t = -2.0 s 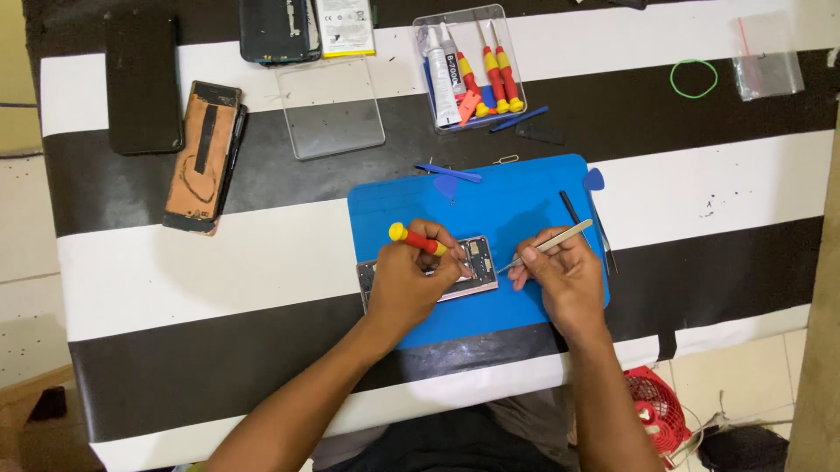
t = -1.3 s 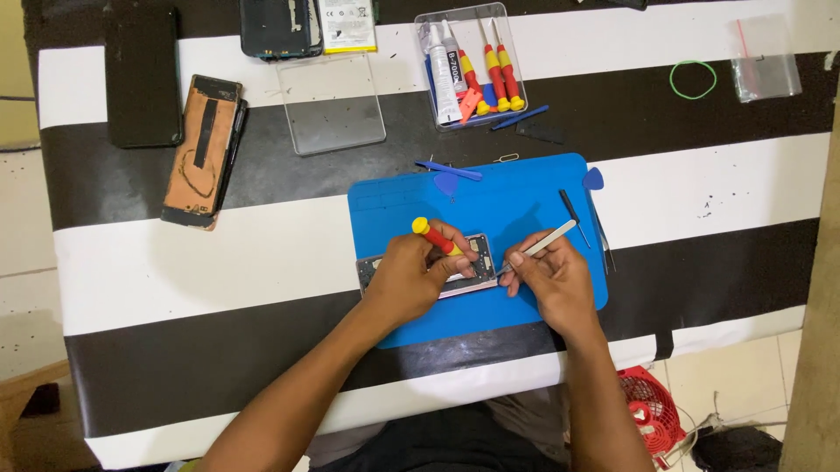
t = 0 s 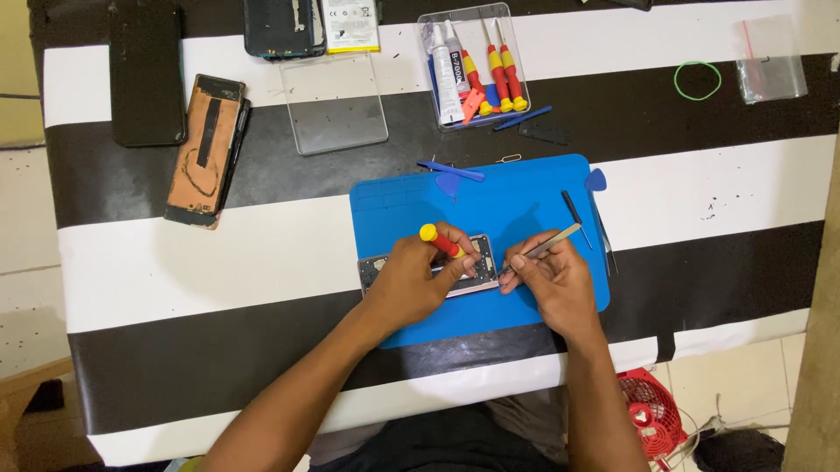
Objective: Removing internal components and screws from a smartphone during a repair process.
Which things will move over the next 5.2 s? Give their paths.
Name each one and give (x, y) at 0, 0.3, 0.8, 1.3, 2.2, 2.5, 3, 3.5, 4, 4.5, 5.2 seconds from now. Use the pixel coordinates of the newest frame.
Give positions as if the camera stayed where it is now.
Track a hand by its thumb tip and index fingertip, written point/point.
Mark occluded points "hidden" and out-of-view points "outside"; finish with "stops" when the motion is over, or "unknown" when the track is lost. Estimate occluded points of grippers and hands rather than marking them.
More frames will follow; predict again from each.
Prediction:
red and yellow screwdriver: (448, 246) (448, 248) (459, 259) (464, 260) (513, 286) (536, 307) (544, 321) (564, 249) (556, 245) stops
left hand: (471, 260)/(474, 251) (470, 262)/(474, 252) (480, 273)/(486, 259) (481, 274)/(487, 258) (505, 328)/(517, 292) (506, 334)/(506, 302) (376, 190)/(389, 189) (474, 278)/(474, 224) (477, 280)/(474, 233) (478, 280)/(475, 234) (487, 282)/(472, 235)
right hand: (516, 257)/(519, 252) (516, 256)/(519, 252) (517, 257)/(521, 251) (528, 250)/(532, 244) (524, 301)/(529, 249) (529, 313)/(563, 279) (534, 330)/(564, 314) (541, 258)/(609, 226) (536, 254)/(597, 217) stops

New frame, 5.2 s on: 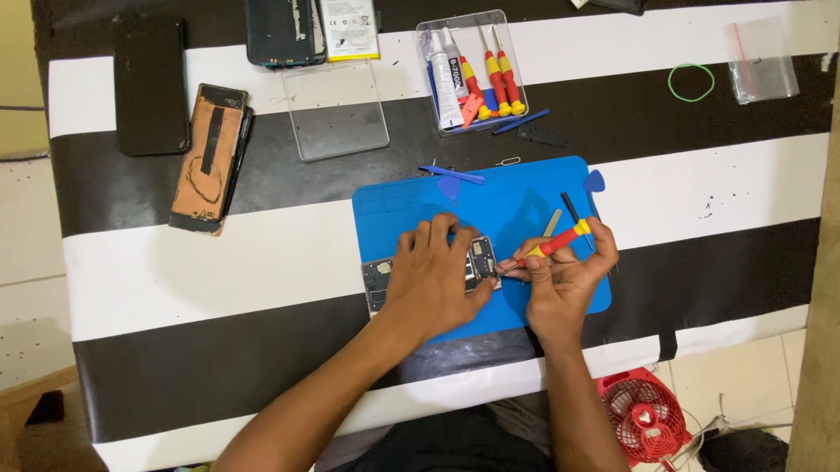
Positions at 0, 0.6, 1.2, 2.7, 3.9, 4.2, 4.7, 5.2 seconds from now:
red and yellow screwdriver: (556, 244) (568, 252) (559, 250) (517, 270) (530, 276) (533, 270) (544, 270) (527, 273)
left hand: (489, 282)/(474, 236) (489, 285)/(467, 240) (490, 282)/(467, 241) (467, 262)/(466, 239) (468, 259)/(468, 240) (466, 257)/(468, 237) (323, 151)/(357, 166) (333, 154)/(368, 171)
right hand: (534, 252)/(590, 218) (547, 258)/(609, 228) (537, 258)/(595, 227) (502, 283)/(528, 259) (515, 283)/(551, 270) (526, 274)/(544, 261) (534, 275)/(568, 263) (517, 275)/(541, 264)

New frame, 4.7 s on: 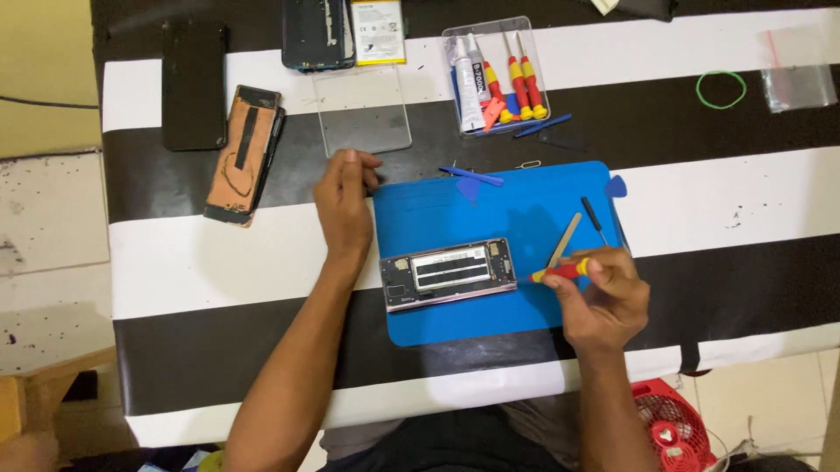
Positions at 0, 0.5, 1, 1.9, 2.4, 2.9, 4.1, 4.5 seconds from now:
red and yellow screwdriver: (560, 271) (543, 274) (540, 275) (542, 267) (545, 276) (532, 279) (528, 265) (551, 170)
left hand: (349, 148)/(380, 164) (358, 151)/(391, 170) (364, 150)/(391, 170) (370, 151)/(392, 169) (373, 151)/(394, 172) (373, 154)/(393, 172) (402, 176)/(409, 176) (421, 245)/(436, 229)
right hand: (550, 276)/(584, 265) (533, 276)/(557, 264) (526, 283)/(561, 267) (535, 269)/(561, 250) (532, 280)/(567, 266) (518, 289)/(546, 270) (520, 276)/(534, 251) (530, 191)/(592, 134)

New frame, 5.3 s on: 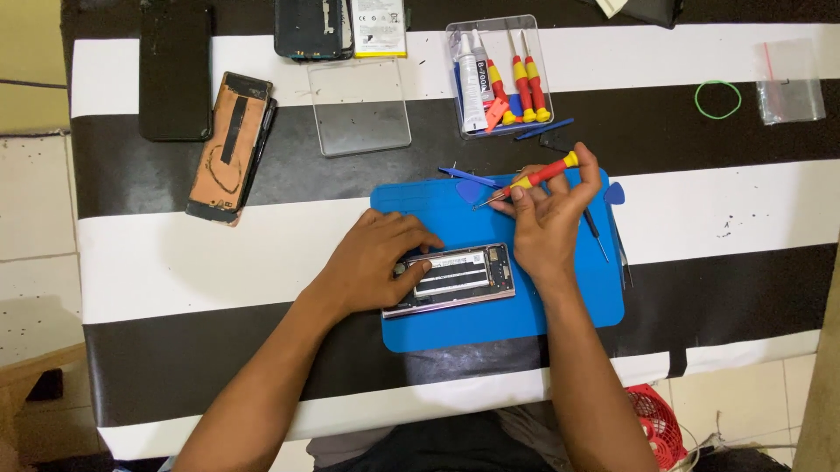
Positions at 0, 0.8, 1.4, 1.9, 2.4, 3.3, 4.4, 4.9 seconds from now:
red and yellow screwdriver: (542, 176) (543, 177) (547, 178) (547, 175) (439, 239) (385, 213) stops
silver metal tweezers: (580, 260) (580, 260) (580, 260) (580, 260) (580, 260) (549, 191) (529, 194) (532, 194)
left hand: (429, 264)/(438, 247) (430, 264)/(437, 249) (430, 264)/(438, 247) (429, 263)/(438, 246) (442, 263)/(443, 218) (420, 226)/(418, 210) stops
right hand: (520, 188)/(579, 144) (522, 189)/(582, 148) (523, 190)/(586, 149) (520, 189)/(582, 148) (436, 257)/(441, 215) (527, 196)/(526, 185) (515, 199)/(514, 194) (516, 199)/(518, 193)

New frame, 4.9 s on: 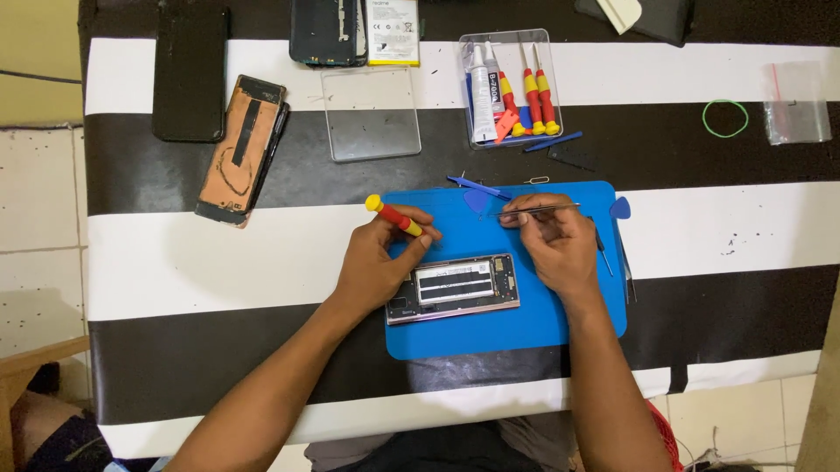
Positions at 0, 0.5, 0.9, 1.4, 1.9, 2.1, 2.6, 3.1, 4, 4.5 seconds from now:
red and yellow screwdriver: (396, 218) (397, 217) (397, 218) (402, 226) (405, 226) (404, 225) (404, 226) (423, 261) (417, 253) (424, 248)
silver metal tweezers: (541, 208) (537, 208) (539, 211) (495, 369) (464, 363) (465, 363) (465, 361) (487, 350) (514, 317) (536, 234)
left hand: (425, 236)/(429, 219) (426, 237)/(430, 218) (426, 236)/(430, 220) (432, 244)/(434, 233) (432, 243)/(434, 232) (431, 243)/(433, 232) (433, 244)/(433, 233) (434, 291)/(451, 282) (439, 283)/(447, 273) (438, 284)/(454, 242)
right hand: (523, 212)/(526, 206) (522, 212)/(521, 206) (524, 213)/(525, 208) (473, 354)/(470, 338) (451, 357)/(456, 354) (451, 356)/(456, 352) (451, 356)/(463, 363) (466, 339)/(469, 339) (509, 315)/(509, 316) (537, 244)/(565, 213)

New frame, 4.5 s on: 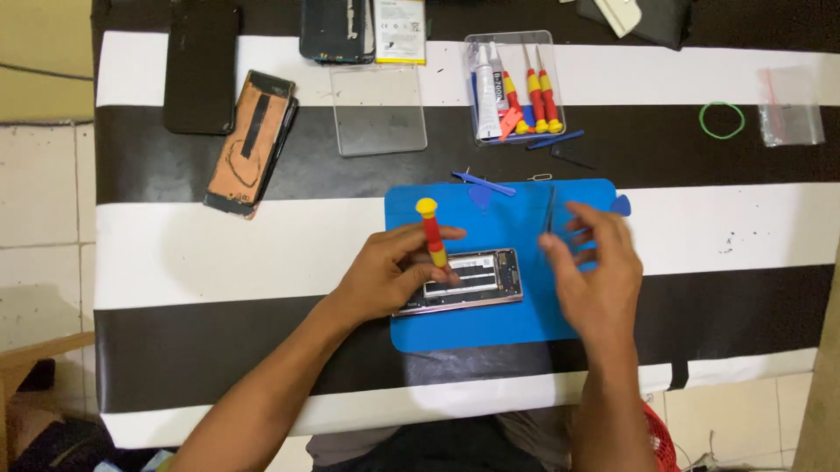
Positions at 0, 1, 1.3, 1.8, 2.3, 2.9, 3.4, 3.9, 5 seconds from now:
red and yellow screwdriver: (433, 239) (504, 266) (503, 267) (503, 268) (474, 304) (474, 298) (474, 294) (469, 297) (469, 289)
left hand: (447, 274)/(463, 233) (444, 295)/(469, 264) (442, 295)/(468, 265) (442, 295)/(468, 265) (440, 295)/(469, 265) (429, 300)/(467, 260) stops
right hand: (544, 237)/(571, 206) (499, 274)/(539, 241) (496, 273)/(536, 240) (499, 274)/(537, 243) (467, 313)/(485, 294) (471, 306)/(494, 286) (460, 306)/(493, 290) (467, 305)/(478, 290) (473, 290)/(478, 280)

